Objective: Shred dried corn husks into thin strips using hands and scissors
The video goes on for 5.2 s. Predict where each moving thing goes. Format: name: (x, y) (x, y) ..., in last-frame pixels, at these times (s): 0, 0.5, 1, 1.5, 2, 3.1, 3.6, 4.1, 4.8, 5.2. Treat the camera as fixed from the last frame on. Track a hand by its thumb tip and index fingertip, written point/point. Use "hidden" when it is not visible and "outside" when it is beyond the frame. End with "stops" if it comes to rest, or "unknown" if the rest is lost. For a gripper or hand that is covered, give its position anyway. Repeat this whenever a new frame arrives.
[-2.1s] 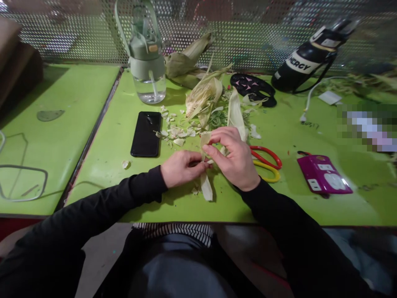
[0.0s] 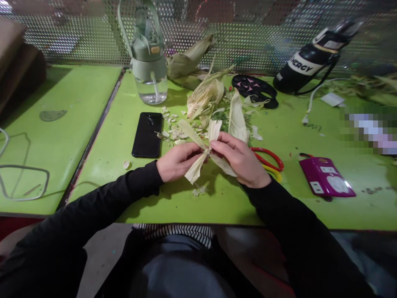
knotted corn husk strips: (207, 151) (212, 155) (201, 140) (202, 143) (204, 144) (205, 141) (205, 143) (214, 147) (208, 147) (208, 149)
left hand: (208, 156)/(207, 161) (208, 162)/(213, 169) (199, 143)/(197, 152) (200, 146)/(202, 146) (200, 146)/(204, 148) (202, 147)/(201, 141) (201, 146)/(201, 148) (210, 155)/(204, 140) (208, 151)/(204, 144) (214, 156)/(206, 144)
right hand: (208, 142)/(209, 150) (210, 142)/(212, 157) (211, 150)/(217, 147) (206, 148)/(209, 155) (205, 152)/(208, 162) (207, 148)/(207, 152) (203, 153)/(207, 164) (213, 138)/(216, 144) (213, 145)/(208, 141) (212, 141)/(211, 148)

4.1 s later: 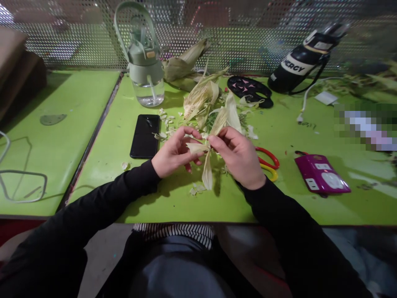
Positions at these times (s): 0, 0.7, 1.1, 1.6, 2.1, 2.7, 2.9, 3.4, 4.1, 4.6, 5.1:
knotted corn husk strips: (208, 147) (203, 146) (202, 148) (207, 155) (201, 139) (200, 144) (201, 141) (203, 146) (204, 152) (206, 158) (202, 150)
left hand: (205, 154)/(199, 139) (202, 149)/(200, 143) (208, 154)/(201, 143) (213, 162)/(205, 153) (203, 145)/(196, 137) (203, 149)/(204, 138) (202, 146)/(197, 136) (203, 151)/(197, 147) (208, 155)/(203, 148) (205, 161)/(204, 156) (204, 152)/(199, 147)
right hand: (208, 137)/(211, 143) (207, 144)/(203, 141) (206, 140)/(206, 147) (208, 140)/(210, 152) (206, 146)/(205, 146) (205, 145)/(202, 147) (207, 143)/(201, 143) (206, 144)/(201, 146) (207, 146)/(208, 150) (209, 148)/(211, 155) (213, 139)/(212, 136)

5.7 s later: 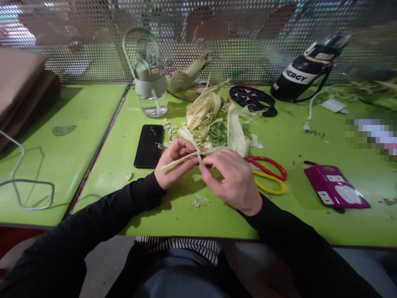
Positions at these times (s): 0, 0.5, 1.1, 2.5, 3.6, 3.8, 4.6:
left hand: (201, 159)/(190, 151) (200, 158)/(201, 152) (199, 149)/(196, 147) (200, 151)/(197, 152) (202, 156)/(197, 153) (202, 156)/(199, 154) (198, 162)/(198, 157)
right hand: (202, 164)/(204, 169) (204, 165)/(200, 169) (205, 156)/(206, 157) (200, 157)/(196, 148) (201, 162)/(201, 162) (205, 155)/(202, 151) (203, 161)/(203, 163)

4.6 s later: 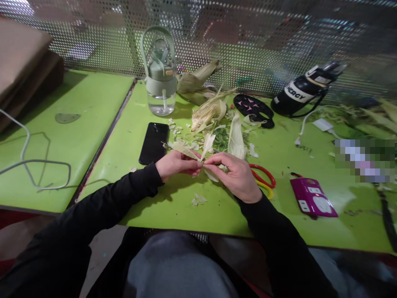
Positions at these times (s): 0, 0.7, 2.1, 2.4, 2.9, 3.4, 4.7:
knotted corn husk strips: (202, 162) (198, 153) (202, 156) (204, 155) (197, 158) (203, 157) (204, 170)
left hand: (202, 165)/(202, 161) (197, 154)/(194, 149) (205, 160)/(201, 161) (205, 162)/(200, 162) (203, 167)/(195, 164) (207, 165)/(200, 167) (205, 167)/(201, 173)
right hand: (206, 165)/(206, 167) (201, 163)/(201, 160) (204, 161)/(206, 162) (208, 158)/(207, 154) (203, 164)/(198, 159) (203, 161)/(204, 156) (207, 168)/(201, 162)

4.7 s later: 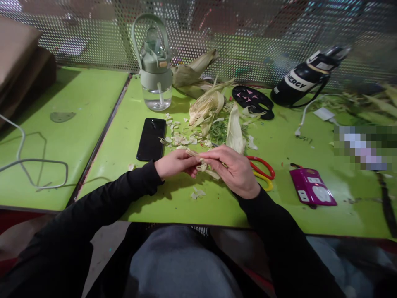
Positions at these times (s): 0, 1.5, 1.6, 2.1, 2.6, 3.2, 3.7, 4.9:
left hand: (203, 160)/(200, 167) (202, 158)/(202, 164) (201, 158)/(203, 165) (201, 170)/(202, 163) (203, 168)/(203, 163) (205, 172)/(203, 167) (204, 175)/(203, 171) (197, 163)/(201, 160)
right hand: (205, 161)/(198, 156) (206, 162)/(202, 165) (206, 162)/(203, 164) (207, 162)/(207, 165) (205, 160)/(204, 160) (207, 166)/(203, 171) (207, 170)/(206, 174) (206, 162)/(203, 165)

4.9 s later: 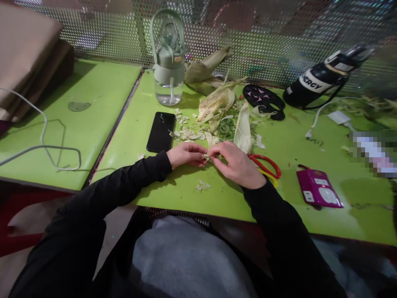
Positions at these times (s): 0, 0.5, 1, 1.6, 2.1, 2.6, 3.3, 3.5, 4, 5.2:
knotted corn husk strips: (208, 155) (207, 154) (207, 152) (207, 150) (209, 151) (207, 151) (213, 146) (213, 146) (209, 146) (209, 148)
left hand: (205, 158)/(209, 154) (203, 156)/(206, 153) (203, 153)/(202, 149) (205, 153)/(202, 148) (206, 153)/(204, 149) (205, 154)/(204, 151) (200, 147)/(199, 145) (202, 152)/(204, 147) (208, 151)/(210, 146) (217, 152)/(213, 151)
right hand: (214, 156)/(212, 159) (212, 155)/(210, 158) (212, 153)/(212, 156) (211, 152)/(207, 152) (212, 149)/(209, 151) (208, 152)/(208, 150) (211, 148)/(212, 146) (212, 148)/(214, 145) (209, 149)/(210, 147) (215, 145)/(221, 156)

